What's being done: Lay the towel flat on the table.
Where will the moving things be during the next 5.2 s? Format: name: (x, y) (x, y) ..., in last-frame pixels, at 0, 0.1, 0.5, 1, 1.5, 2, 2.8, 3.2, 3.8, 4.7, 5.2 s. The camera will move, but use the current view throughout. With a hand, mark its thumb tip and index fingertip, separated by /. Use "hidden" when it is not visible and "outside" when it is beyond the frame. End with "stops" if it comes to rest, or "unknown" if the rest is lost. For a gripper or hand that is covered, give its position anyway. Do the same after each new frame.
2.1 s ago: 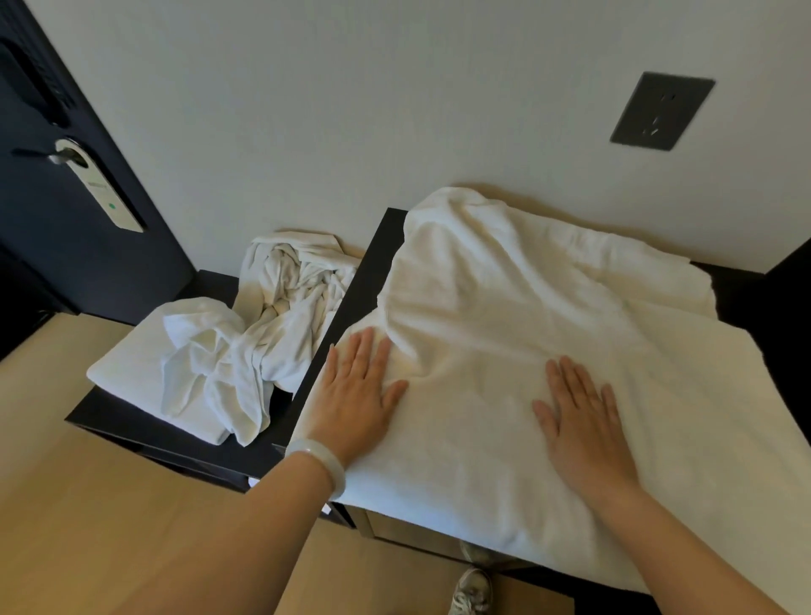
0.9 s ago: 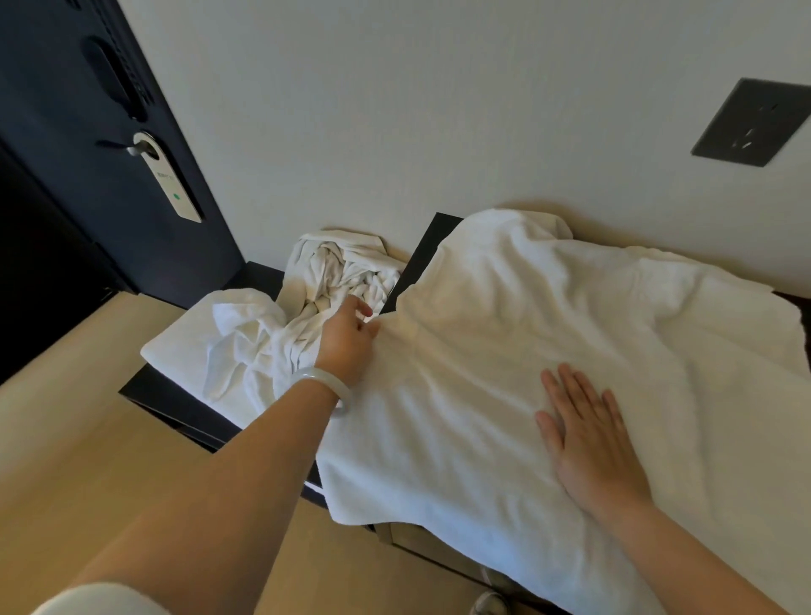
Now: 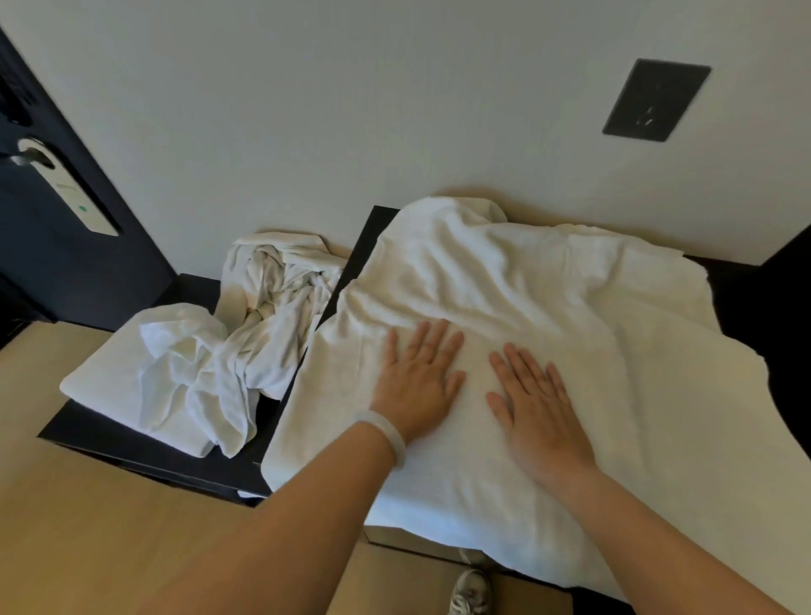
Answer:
large white embossed towel: (539, 380) (536, 386) (520, 377) (525, 356) (543, 350) (540, 344) (528, 350) (522, 365) (515, 334) (504, 333) (499, 329)
left hand: (463, 371)/(459, 330) (461, 366)/(456, 324) (459, 370)/(451, 337) (594, 378)/(585, 346) (595, 371)/(604, 323) (587, 370)/(585, 330) (433, 347)/(426, 320) (423, 431)/(419, 381) (371, 294)/(383, 300) (359, 241)/(355, 258) (351, 280)/(330, 281)
right hand: (494, 392)/(496, 352) (493, 392)/(495, 350) (550, 420)/(547, 383) (766, 434)/(786, 414) (805, 414)/(795, 417) (799, 405)/(805, 422) (614, 359)/(612, 339) (622, 420)/(615, 374) (485, 328)/(489, 314) (487, 296)/(500, 291) (490, 304)/(502, 283)

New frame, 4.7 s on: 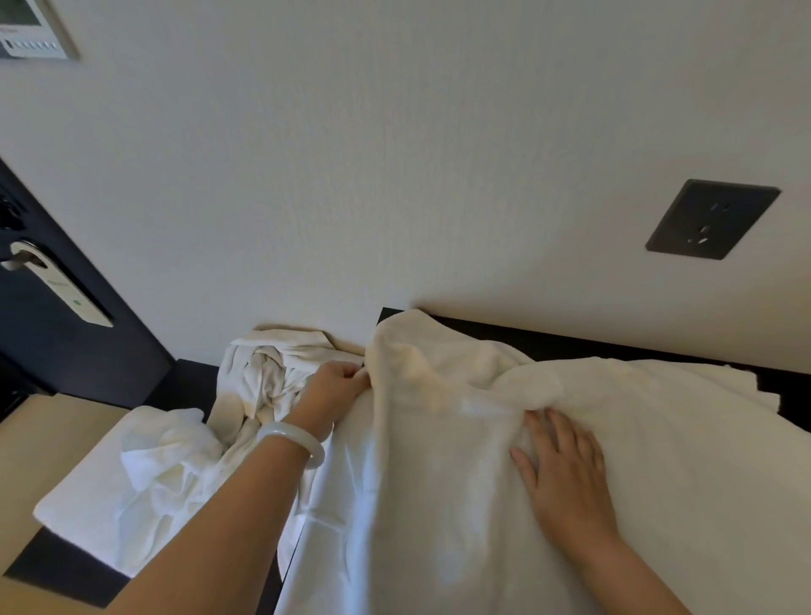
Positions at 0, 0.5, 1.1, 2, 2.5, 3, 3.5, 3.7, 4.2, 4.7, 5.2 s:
large white embossed towel: (545, 495) (538, 487) (542, 510) (542, 520) (544, 512) (545, 495) (538, 471) (540, 490) (539, 499) (520, 434) (510, 426)
left hand: (367, 368)/(362, 390) (358, 419)/(333, 419) (262, 469)/(276, 473) (408, 500)/(401, 448) (416, 470)/(407, 428) (384, 377)/(369, 365) (393, 380)/(411, 367) (385, 437)/(378, 433) (368, 393)/(373, 387) (366, 316)/(371, 305) (398, 348)/(407, 332)
right hand: (520, 443)/(533, 421) (523, 447)/(534, 412) (485, 473)/(498, 428) (477, 478)/(495, 421) (553, 491)/(559, 451) (565, 387)/(557, 372) (540, 425)/(543, 410) (560, 472)/(575, 471) (566, 443)/(571, 444) (552, 322)/(551, 330) (529, 347)/(543, 346)

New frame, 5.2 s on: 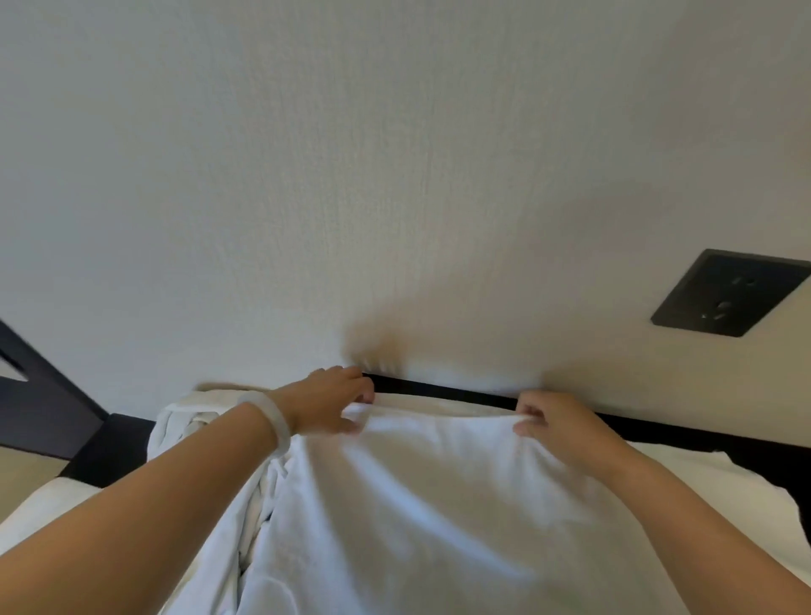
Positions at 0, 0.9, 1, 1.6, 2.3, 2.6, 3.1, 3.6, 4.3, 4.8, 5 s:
large white embossed towel: (494, 533) (477, 521) (475, 521) (473, 526) (479, 507) (481, 519) (493, 542) (548, 614) outside (558, 614) (563, 612)
left hand: (360, 426)/(371, 404) (345, 389)/(322, 393) (341, 390)/(316, 395) (326, 376)/(308, 388) (337, 460)/(329, 441) (343, 484)/(323, 443) (376, 461)/(357, 420) (419, 499)/(405, 438) outside/(568, 555) outside/(570, 557) outside/(575, 552)
right hand: (515, 424)/(531, 427) (486, 442)/(496, 423) (489, 440)/(501, 420) (519, 399)/(535, 409) (425, 412)/(431, 403) (427, 405)/(430, 406) (413, 409)/(404, 388) (527, 504)/(522, 441) outside outside outside

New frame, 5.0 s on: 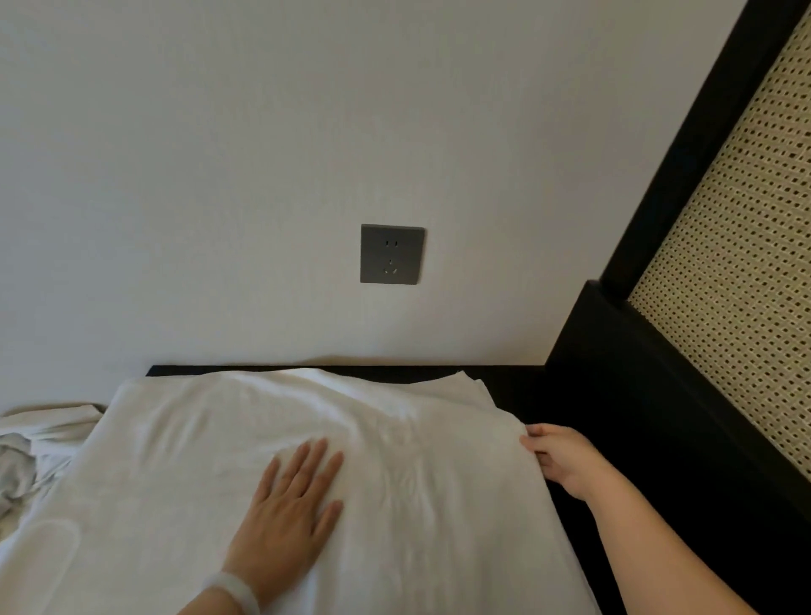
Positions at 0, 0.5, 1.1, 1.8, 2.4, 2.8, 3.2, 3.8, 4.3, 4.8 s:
large white embossed towel: (317, 507) (313, 479) (311, 468) (320, 459) (325, 461) (324, 458) (327, 455) (316, 466) (327, 501) (324, 536)
left hand: (332, 497)/(331, 463) (335, 498)/(333, 468) (349, 423)/(339, 423) (356, 373)/(363, 369) (354, 370)/(364, 368) (365, 364)/(364, 366) (366, 355)/(365, 344) (413, 485)/(408, 449) (389, 516)/(375, 483) (336, 538)/(328, 501)
right hand: (516, 444)/(517, 435) (510, 403)/(507, 390) (484, 372)/(490, 371) (487, 383)/(494, 373) (494, 378)/(484, 365) (483, 369)/(483, 365) (489, 359)/(490, 360) (467, 389)/(485, 370) (478, 494)/(490, 464) (423, 512)/(429, 487)

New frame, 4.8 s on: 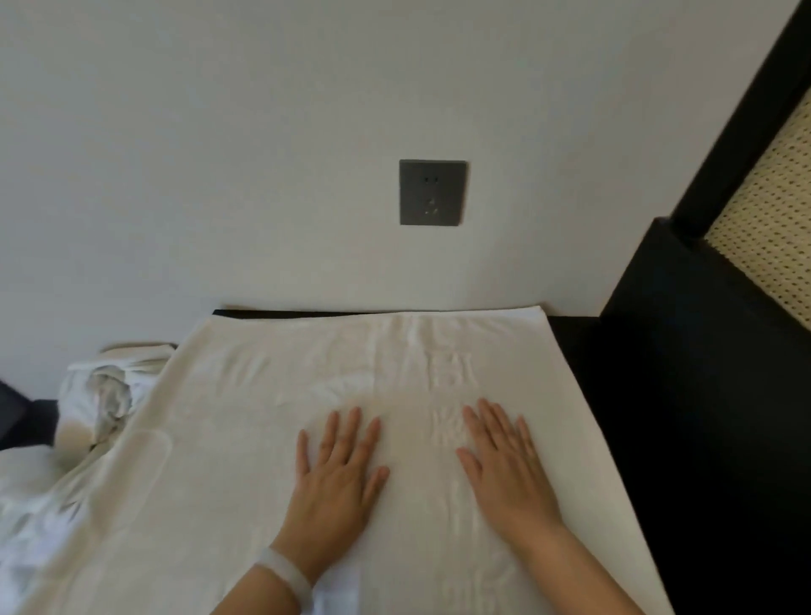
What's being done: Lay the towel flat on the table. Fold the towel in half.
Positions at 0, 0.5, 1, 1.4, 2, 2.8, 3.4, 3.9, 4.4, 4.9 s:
large white embossed towel: (367, 463) (390, 464) (372, 411) (382, 412) (370, 428) (378, 448) (377, 434) (371, 421) (372, 426) (374, 447)
left hand: (378, 464)/(371, 433) (366, 508)/(359, 461) (281, 350)/(274, 325) (314, 336)/(305, 309) (364, 382)/(362, 351) (304, 372)/(292, 345) (304, 377)/(300, 343) (197, 344)/(173, 337) (232, 367)/(215, 350) (324, 418)/(320, 402)
right hand: (462, 449)/(469, 429) (470, 461)/(478, 415) (402, 369)/(415, 357) (396, 373)/(408, 353) (477, 382)/(480, 353) (526, 358)/(546, 333) (367, 388)/(384, 378) (329, 386)/(340, 373) (331, 395)/(339, 374) (330, 386)/(338, 363)

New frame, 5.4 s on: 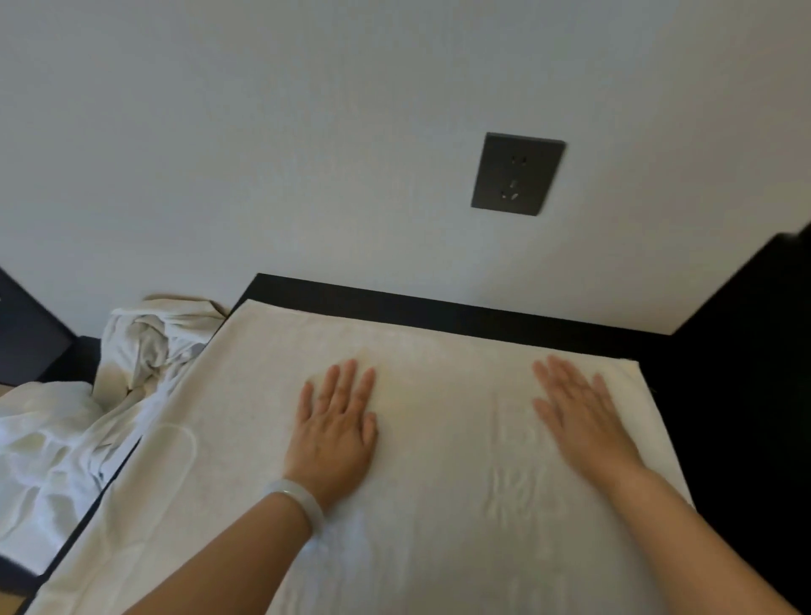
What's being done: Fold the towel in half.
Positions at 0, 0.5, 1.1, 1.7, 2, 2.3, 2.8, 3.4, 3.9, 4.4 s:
large white embossed towel: (405, 469) (408, 464) (418, 478) (403, 498) (412, 449) (420, 431) (410, 463) (386, 464) (386, 485) (408, 501)
left hand: (370, 410)/(366, 363) (369, 413)/(365, 365) (371, 412)/(367, 364) (296, 479)/(298, 417) (320, 409)/(319, 363) (339, 359)/(332, 325) (321, 416)/(319, 376) (428, 494)/(432, 449) (359, 485)/(364, 440) (211, 446)/(215, 400)
right hand: (541, 394)/(541, 363) (613, 409)/(631, 378) (500, 443)/(507, 398) (494, 499)/(520, 466) (495, 428)/(522, 388) (494, 371)/(518, 340) (551, 449)/(569, 411) (637, 504)/(677, 471) (492, 506)/(519, 456) (366, 476)/(394, 433)

